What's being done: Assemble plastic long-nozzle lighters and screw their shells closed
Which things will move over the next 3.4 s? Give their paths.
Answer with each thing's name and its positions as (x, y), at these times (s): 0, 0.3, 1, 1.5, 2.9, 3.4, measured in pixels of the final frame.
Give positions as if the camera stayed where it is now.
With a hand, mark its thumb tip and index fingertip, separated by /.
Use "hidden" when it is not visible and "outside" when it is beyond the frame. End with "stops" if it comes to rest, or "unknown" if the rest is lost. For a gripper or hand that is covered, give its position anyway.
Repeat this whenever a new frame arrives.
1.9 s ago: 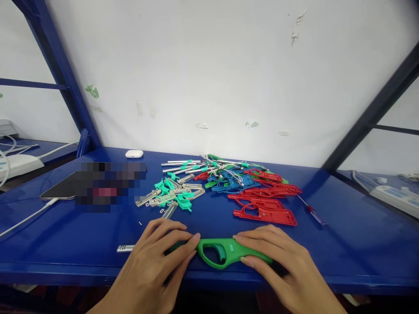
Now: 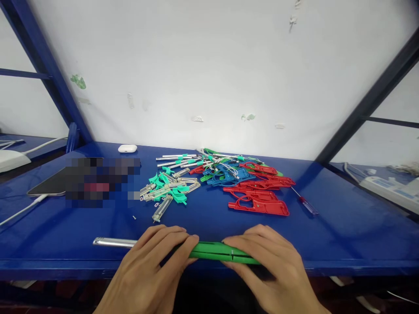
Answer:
green long-nozzle lighter: (200, 250) (201, 252) (201, 247) (199, 248) (191, 242) (194, 242)
left hand: (181, 251)/(199, 240) (183, 247)/(203, 245) (176, 245)/(200, 242) (193, 249)/(205, 233) (175, 238)/(191, 233) (185, 242)/(193, 229)
right hand: (227, 256)/(224, 247) (225, 259)/(222, 244) (227, 263)/(223, 239) (236, 252)/(236, 244) (248, 255)/(240, 235) (237, 239)/(231, 231)

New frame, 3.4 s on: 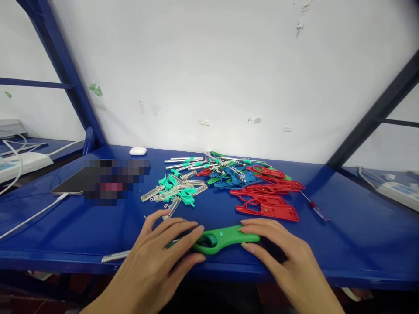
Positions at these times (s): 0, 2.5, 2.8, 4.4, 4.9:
green long-nozzle lighter: (203, 243) (198, 242) (197, 237) (180, 245) (179, 245)
left hand: (195, 243)/(202, 230) (171, 235)/(183, 245) (173, 237)/(188, 240) (242, 230)/(251, 236) (236, 224)/(244, 234)
right hand: (245, 242)/(239, 234) (244, 241)/(244, 225) (241, 242)/(240, 230) unknown

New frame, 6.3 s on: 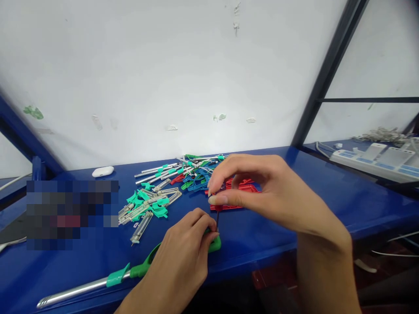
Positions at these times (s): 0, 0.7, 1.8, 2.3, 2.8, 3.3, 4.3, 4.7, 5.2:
small screwdriver with clear handle: (219, 205) (217, 206) (214, 205) (213, 208) (214, 202) (212, 208) (205, 218) (206, 218) (209, 218)
left hand: (209, 228)/(217, 238) (209, 230)/(216, 238) (206, 233)/(222, 230) (206, 232)/(221, 233) (210, 233)/(217, 235) (212, 231)/(218, 235) (213, 232)/(219, 237) (213, 232)/(221, 238) (214, 231)/(221, 241)
right hand: (209, 200)/(211, 197) (208, 201)/(210, 200) (208, 210)/(206, 207) (211, 213)/(203, 216) (194, 202)/(204, 199) (195, 200)/(207, 201) (200, 206)/(194, 209) (201, 204)/(192, 204) (210, 201)/(199, 211)

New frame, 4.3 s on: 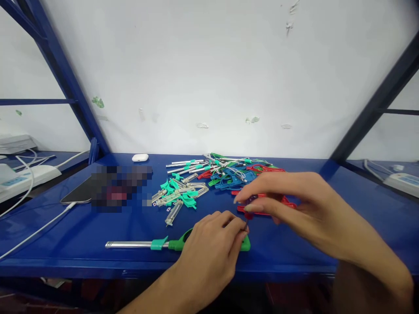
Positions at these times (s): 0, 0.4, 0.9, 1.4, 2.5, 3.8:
right hand: (245, 201)/(237, 204) (249, 200)/(237, 199) (258, 199)/(245, 206) (251, 198)/(253, 201) (257, 198)/(247, 205) (250, 217)/(236, 208)

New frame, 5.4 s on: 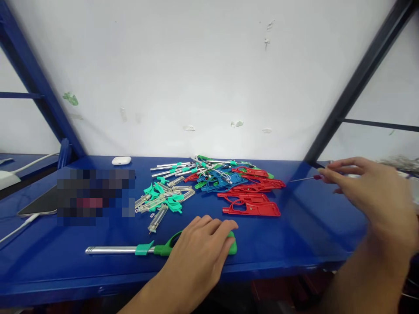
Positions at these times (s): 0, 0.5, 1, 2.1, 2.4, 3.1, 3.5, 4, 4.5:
green long-nozzle lighter: (167, 249) (163, 252) (172, 253) (193, 224) (188, 221) (228, 199) stops
small screwdriver with clear handle: (318, 177) (304, 196) stops
left hand: (227, 238)/(238, 232) (222, 235)/(232, 221) unknown

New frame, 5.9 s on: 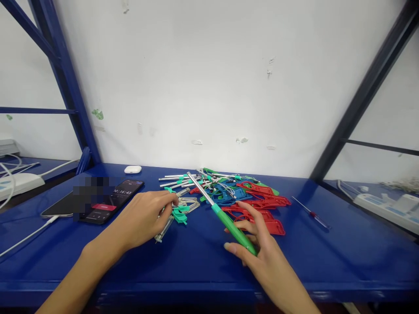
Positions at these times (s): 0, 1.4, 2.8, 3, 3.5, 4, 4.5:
green long-nozzle lighter: (225, 218) (325, 220) stops
red lighter shell half: (265, 227) (265, 227) (230, 239) (228, 254) stops
red lighter shell half: hidden (251, 212) (257, 223) (255, 223) stops
metal nozzle tube with teal collar: hidden hidden hidden hidden hidden (219, 176) (209, 158)
left hand: (171, 201)/(178, 207) (168, 205)/(177, 210) (195, 238)/(195, 249) (184, 244)/(185, 248) (168, 216)/(164, 224) (165, 211)/(162, 221) (164, 197)/(167, 204)
right hand: (229, 236)/(237, 206) (299, 225)/(297, 216) (271, 235)/(272, 233) (268, 234)/(268, 229) (264, 237)/(261, 230) (214, 179)/(215, 172) (212, 165)/(215, 159)

